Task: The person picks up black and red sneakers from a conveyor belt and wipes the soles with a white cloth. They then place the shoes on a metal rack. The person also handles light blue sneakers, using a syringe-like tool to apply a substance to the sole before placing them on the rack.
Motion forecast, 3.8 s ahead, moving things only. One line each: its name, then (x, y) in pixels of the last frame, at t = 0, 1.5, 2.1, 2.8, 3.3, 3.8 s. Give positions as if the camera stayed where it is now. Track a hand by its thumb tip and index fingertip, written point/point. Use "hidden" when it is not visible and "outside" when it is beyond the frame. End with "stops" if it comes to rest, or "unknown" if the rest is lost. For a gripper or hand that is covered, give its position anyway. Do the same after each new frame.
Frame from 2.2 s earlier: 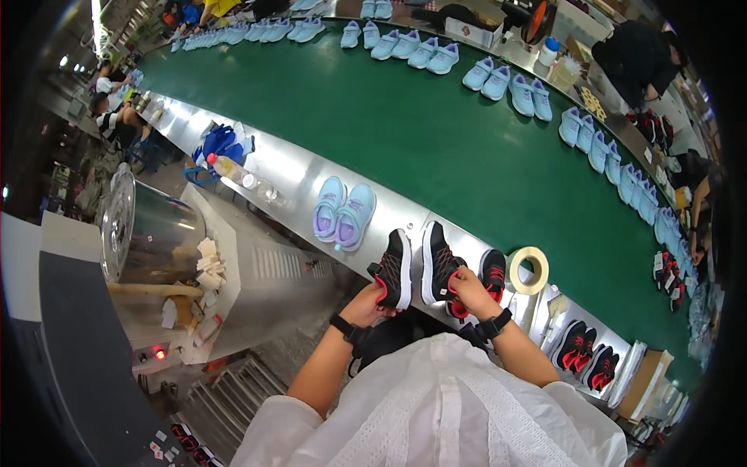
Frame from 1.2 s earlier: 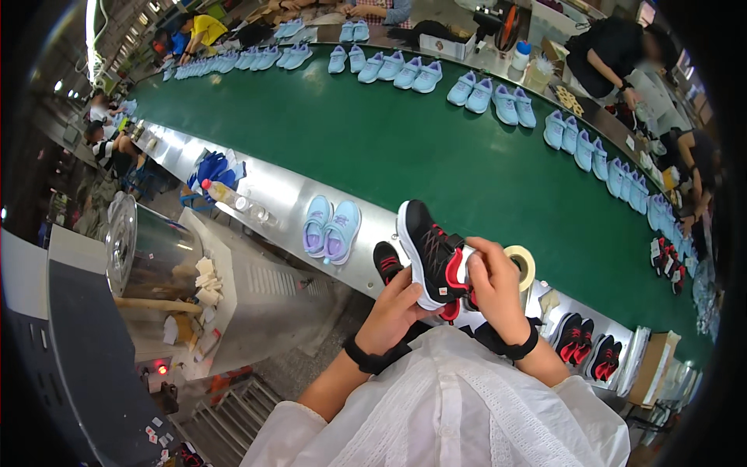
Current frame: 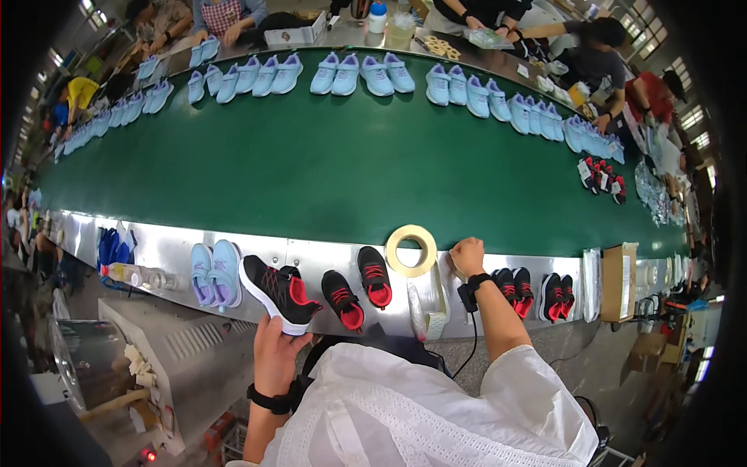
black and red sneaker: (280, 294) (306, 352) (217, 456) outside outside (196, 461)
slim silver-white scraper tool: hidden (346, 304) (255, 443) (281, 421) (282, 413) (281, 412)
left hand: (275, 318)/(284, 308) (277, 362)/(288, 360) outside/(187, 444) outside/(159, 464) outside/(161, 464) outside/(159, 456)
right hand: (453, 250)/(455, 252) (347, 325)/(327, 298) (255, 452)/(225, 436) (265, 419)/(272, 417) (265, 410)/(270, 410) (264, 409)/(268, 409)

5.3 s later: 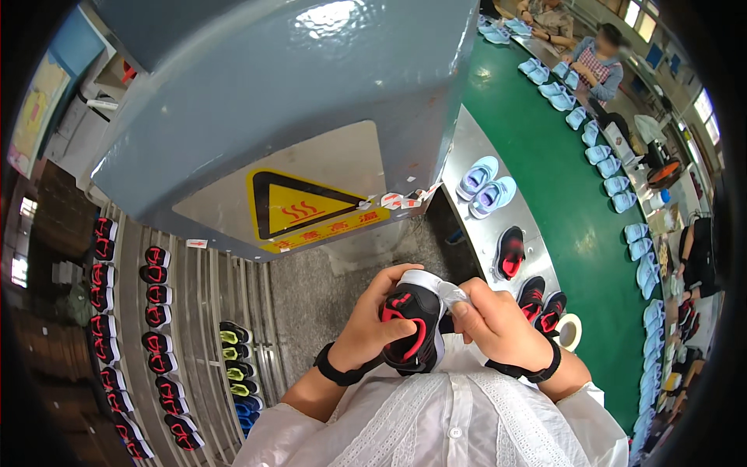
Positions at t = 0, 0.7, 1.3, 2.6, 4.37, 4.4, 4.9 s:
black and red sneaker: (413, 322) (423, 303) (426, 285) (421, 272) (560, 253) (562, 257) (526, 226)
black and red sneaker: (509, 252) (509, 252) (509, 252) (509, 252) (482, 228) (482, 228) (489, 222)
slim silver-white scraper tool: (453, 297) (443, 283) (445, 278) (443, 265) (573, 280) (576, 281) (529, 239)
left hand: (420, 328)/(416, 265) (442, 317)/(414, 259) (419, 292)/(412, 251) (418, 286)/(406, 245) (479, 243)/(473, 239) (478, 240)/(476, 240) (475, 238)/(469, 226)
right hand: (455, 310)/(460, 305) (448, 298)/(466, 289) (447, 293)/(459, 289) (450, 278)/(466, 271) (560, 284)/(564, 265) (562, 287)/(563, 269) (525, 244)/(531, 241)

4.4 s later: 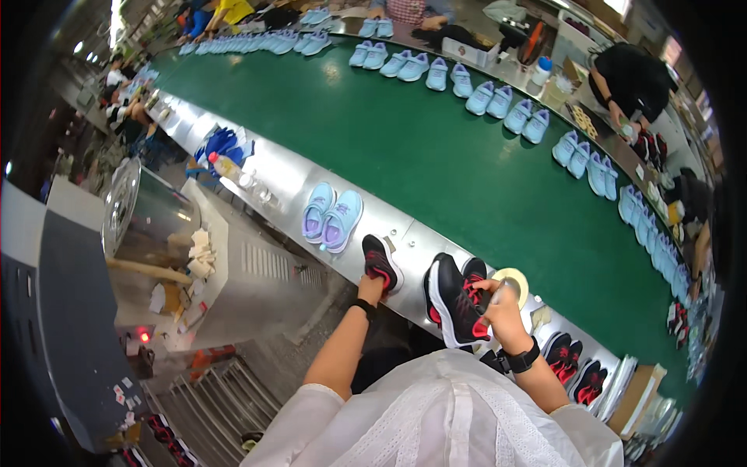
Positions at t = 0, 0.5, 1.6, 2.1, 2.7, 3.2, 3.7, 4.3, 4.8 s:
black and red sneaker: (455, 301) (412, 259) (282, 360) outside outside stops
black and red sneaker: (381, 263) (377, 265) (283, 378) outside outside stops
black and red sneaker: (475, 274) (475, 274) (475, 274) (475, 274) (475, 274) (475, 274) (471, 265) (480, 281) (490, 298)
black and red sneaker: (433, 311) (433, 311) (433, 311) (433, 311) (433, 311) (433, 311) (434, 271) (419, 261) (419, 261)
slim silver-white scraper tool: (496, 295) (431, 256) (401, 272) (282, 363) (280, 409) (412, 346) (471, 278) (503, 301) (523, 330)
left hand: (383, 275)/(383, 273) (373, 286)/(362, 275) (311, 366)/(300, 364) outside outside (311, 379)/(306, 371) (424, 284)/(412, 281) (459, 299)/(464, 283) (478, 323)/(457, 287)
right hand: (481, 310)/(475, 290) (428, 266)/(435, 257) (394, 287)/(390, 277) (292, 374)/(285, 368) (287, 420)/(283, 409) (405, 357)/(410, 349) (466, 285)/(475, 286) (490, 300)/(487, 301) (506, 319)/(513, 316)

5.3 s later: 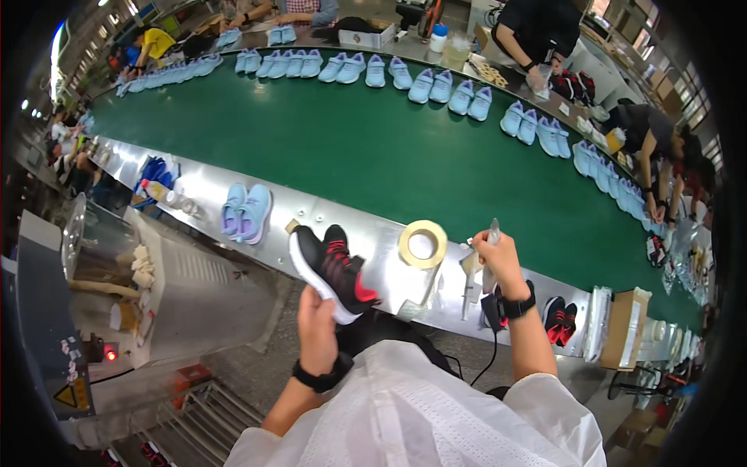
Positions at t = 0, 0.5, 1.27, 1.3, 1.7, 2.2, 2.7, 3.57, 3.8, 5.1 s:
black and red sneaker: (330, 273) (308, 295) (188, 368) (182, 370) (147, 374) (136, 359) (133, 354) (130, 349) (130, 348) (133, 401)
slim silver-white scraper tool: (493, 239) (472, 237) (268, 330) (259, 335) (243, 362) (307, 334) (303, 336) (303, 336) (302, 336) (197, 368)
left hand: (330, 300)/(329, 274) (298, 325)/(306, 302) (188, 374)/(203, 348) (186, 379)/(198, 350) (135, 367)/(140, 346) (118, 349)/(117, 331) (115, 350)/(116, 325) (114, 347)/(115, 323) (114, 346)/(114, 321) (184, 392)/(176, 358)
right hand: (476, 240)/(474, 244) (466, 248)/(473, 249) (251, 354)/(255, 326) (242, 357)/(250, 331) (223, 365)/(227, 352) (293, 335)/(300, 336) (291, 338)/(297, 338) (294, 338)/(298, 339) (293, 335)/(298, 339) (193, 375)/(211, 365)

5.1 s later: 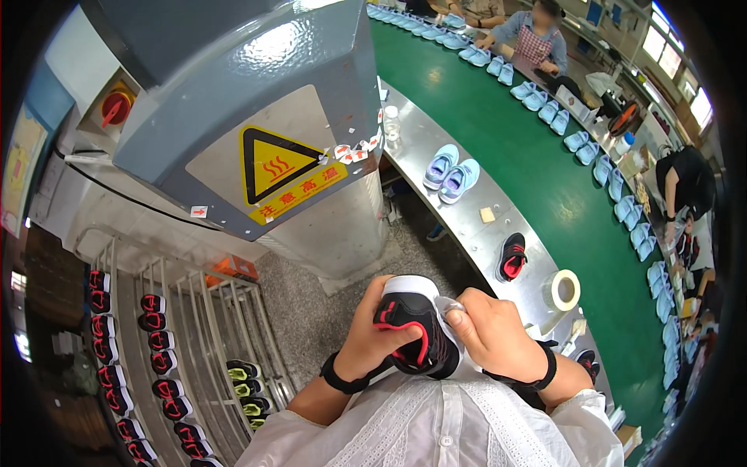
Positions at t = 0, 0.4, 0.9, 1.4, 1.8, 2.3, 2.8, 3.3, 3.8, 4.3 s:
black and red sneaker: (416, 326) (415, 324) (407, 321) (405, 316) (403, 312) (391, 307) (389, 298) (393, 295) (402, 293) (403, 291)
slim silver-white scraper tool: (448, 309) (443, 307) (440, 308) (432, 304) (427, 300) (423, 295) (421, 290) (419, 286) (427, 281) (427, 277)
left hand: (423, 330)/(406, 283) (433, 333)/(399, 284) (399, 325)/(396, 278) unknown
right hand: (448, 317)/(465, 315) (440, 321)/(462, 318) (445, 319)/(463, 315) (437, 316)/(457, 310) (433, 311)/(454, 307) (430, 307)/(453, 301) (428, 301)/(448, 295) (430, 303)/(447, 297) (433, 292)/(451, 288) (435, 292)/(452, 285)

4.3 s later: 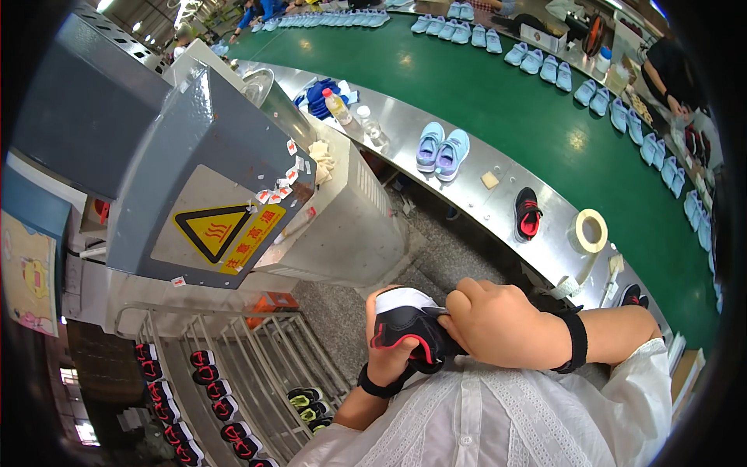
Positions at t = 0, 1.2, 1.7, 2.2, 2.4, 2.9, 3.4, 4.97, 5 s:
black and red sneaker: (412, 329) (446, 288) (550, 243) (527, 217) (530, 210) (515, 203) outside hidden hidden
black and red sneaker: (528, 214) (528, 214) (528, 214) (506, 204) (513, 207) (497, 214) outside hidden hidden
slim silver-white scraper tool: (434, 311) (510, 258) (559, 277) (542, 223) hidden hidden hidden (587, 300) (585, 300)
left hand: (416, 344)/(395, 288) (442, 294)/(412, 256) (527, 269)/(530, 247) (518, 248)/(526, 221) (534, 231)/(531, 229) (515, 228)/(515, 217) outside (506, 293)/(512, 287) (516, 294)/(522, 289)
right hand: (446, 325)/(464, 313) (510, 267)/(518, 274) (554, 253)/(559, 242) (535, 231)/(534, 222) (541, 225)/(537, 216) (523, 203)/(529, 200) (404, 282)/(409, 281) (581, 315)/(591, 301) (580, 314)/(589, 302)

